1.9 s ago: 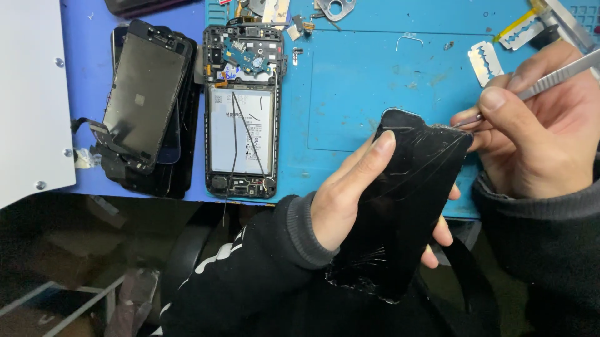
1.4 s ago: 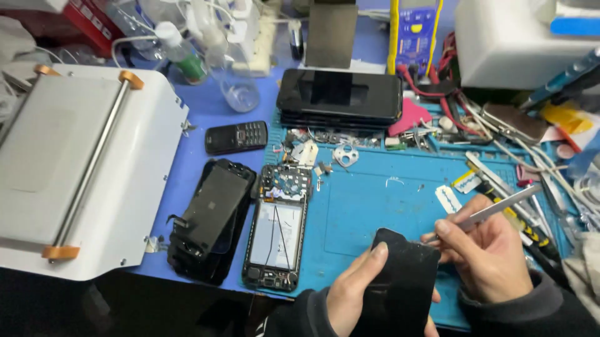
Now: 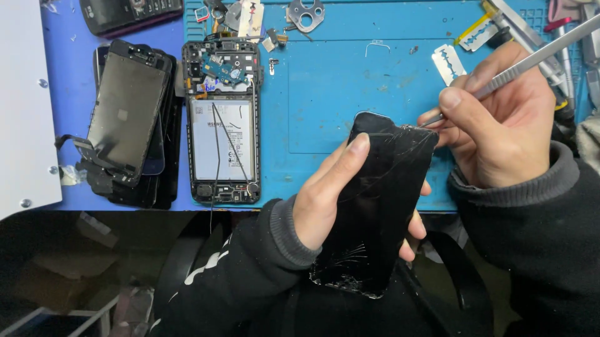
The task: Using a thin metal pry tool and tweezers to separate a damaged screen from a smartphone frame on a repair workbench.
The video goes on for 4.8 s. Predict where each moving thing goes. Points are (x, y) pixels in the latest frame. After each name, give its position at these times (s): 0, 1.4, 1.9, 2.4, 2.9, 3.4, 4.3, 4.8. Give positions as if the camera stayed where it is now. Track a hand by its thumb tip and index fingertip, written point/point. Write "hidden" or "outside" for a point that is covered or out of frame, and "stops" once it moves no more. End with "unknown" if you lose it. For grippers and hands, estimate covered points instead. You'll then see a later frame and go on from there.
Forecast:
metal tweezers: (511, 72) (494, 85) (489, 86) (487, 90) (486, 89) (492, 89) (498, 87) (497, 85)
left hand: (357, 130)/(418, 142) (356, 135)/(416, 145) (357, 137)/(411, 157) (357, 138)/(412, 158) (358, 138)/(413, 160) (355, 138)/(409, 164) (357, 136)/(415, 154) (357, 135)/(413, 153)
right hand: (448, 94)/(472, 82) (449, 90)/(471, 92) (443, 98)/(461, 95) (441, 100)/(460, 97) (438, 101)/(459, 98) (445, 98)/(466, 100) (448, 97)/(472, 96) (448, 97)/(474, 99)

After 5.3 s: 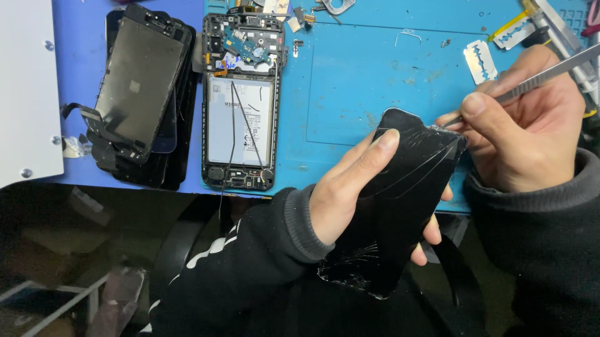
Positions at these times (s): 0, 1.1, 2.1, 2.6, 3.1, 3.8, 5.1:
metal tweezers: (526, 86) (530, 83) (537, 80) (534, 83) (537, 82) (531, 81) (543, 77)
left hand: (387, 128)/(437, 149) (387, 128)/(441, 150) (387, 125)/(438, 150) (385, 125)/(438, 151) (385, 125)/(439, 155) (388, 123)/(440, 150) (376, 118)/(438, 153)
right hand: (474, 95)/(497, 93) (478, 96)/(497, 96) (482, 92)/(507, 101) (477, 95)/(504, 92) (484, 91)/(508, 98) (475, 94)/(501, 97) (497, 75)/(517, 80)

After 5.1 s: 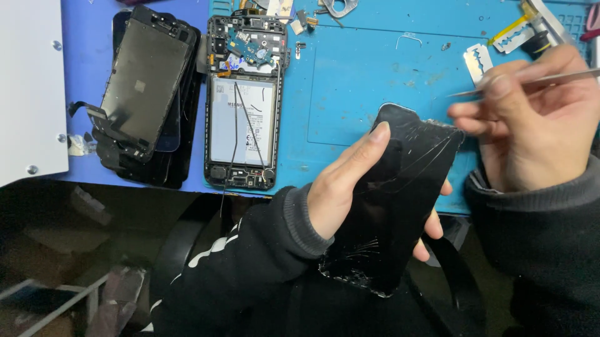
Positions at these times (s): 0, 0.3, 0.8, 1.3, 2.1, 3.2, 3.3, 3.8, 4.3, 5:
metal tweezers: (541, 81) (516, 94) (516, 129) (522, 109) (532, 91) (531, 99) (531, 99) (544, 120) (488, 114) (487, 102)
left hand: (376, 120)/(437, 155) (378, 120)/(440, 150) (377, 121)/(442, 148) (377, 117)/(439, 160) (381, 122)/(441, 164) (383, 121)/(441, 180) (384, 123)/(438, 186) (380, 122)/(443, 171) (392, 126)/(437, 172) (396, 119)/(450, 174)
right hand: (496, 79)/(516, 83) (469, 107)/(498, 115) (452, 145)/(484, 148) (475, 112)/(506, 123) (491, 97)/(518, 103) (487, 95)/(522, 94) (487, 97)/(522, 95) (564, 89)/(539, 100) (466, 128)/(457, 114) (461, 132)/(459, 117)

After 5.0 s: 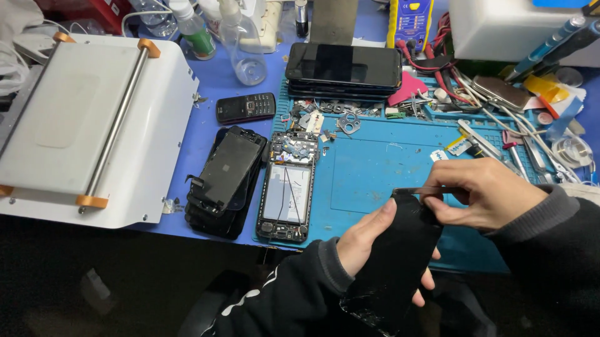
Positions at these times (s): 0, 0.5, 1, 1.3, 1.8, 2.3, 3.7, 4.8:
cracked black phone screen: (394, 261) (395, 260) (392, 257) (390, 252) (389, 254) (389, 255) (393, 249) (401, 240)
metal tweezers: (441, 190) (446, 187) (442, 185) (450, 185) (446, 189) (447, 189) (493, 173) (475, 170)
left hand: (385, 197)/(427, 235) (388, 196)/(425, 239) (386, 194)/(424, 228) (381, 192)/(426, 221) (382, 196)/(425, 222) (381, 198)/(423, 222) (379, 193)/(425, 219) (387, 188)/(427, 215)
right hand: (430, 208)/(427, 200) (429, 203)/(434, 197) (425, 199)/(433, 196) (428, 195)/(427, 194) (428, 203)/(426, 199) (426, 204)/(424, 200) (516, 156)/(498, 160) (460, 170)/(463, 166)

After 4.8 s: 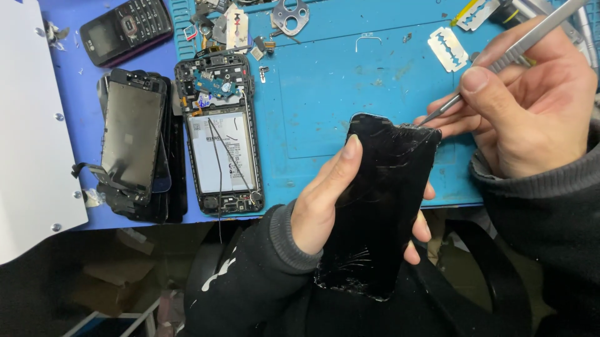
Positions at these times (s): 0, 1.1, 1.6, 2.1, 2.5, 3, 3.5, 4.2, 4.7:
metal tweezers: (502, 62) (502, 63) (503, 69) (500, 73) (494, 73) (501, 71) (500, 74) (497, 68) (495, 69)
left hand: (348, 134)/(417, 155) (342, 134)/(409, 140) (343, 136)/(407, 137) (341, 134)/(408, 141) (344, 138)/(407, 131) (339, 134)/(403, 138) (341, 136)/(404, 132) (341, 133)/(409, 135) (337, 132)/(409, 133)
right hand: (474, 68)/(480, 57) (471, 72)/(484, 70) (473, 70)/(488, 59) (471, 73)/(474, 52) (458, 77)/(473, 59) (471, 69)/(479, 62) (470, 67)/(481, 60) (462, 67)/(477, 67) (460, 71)/(478, 68)

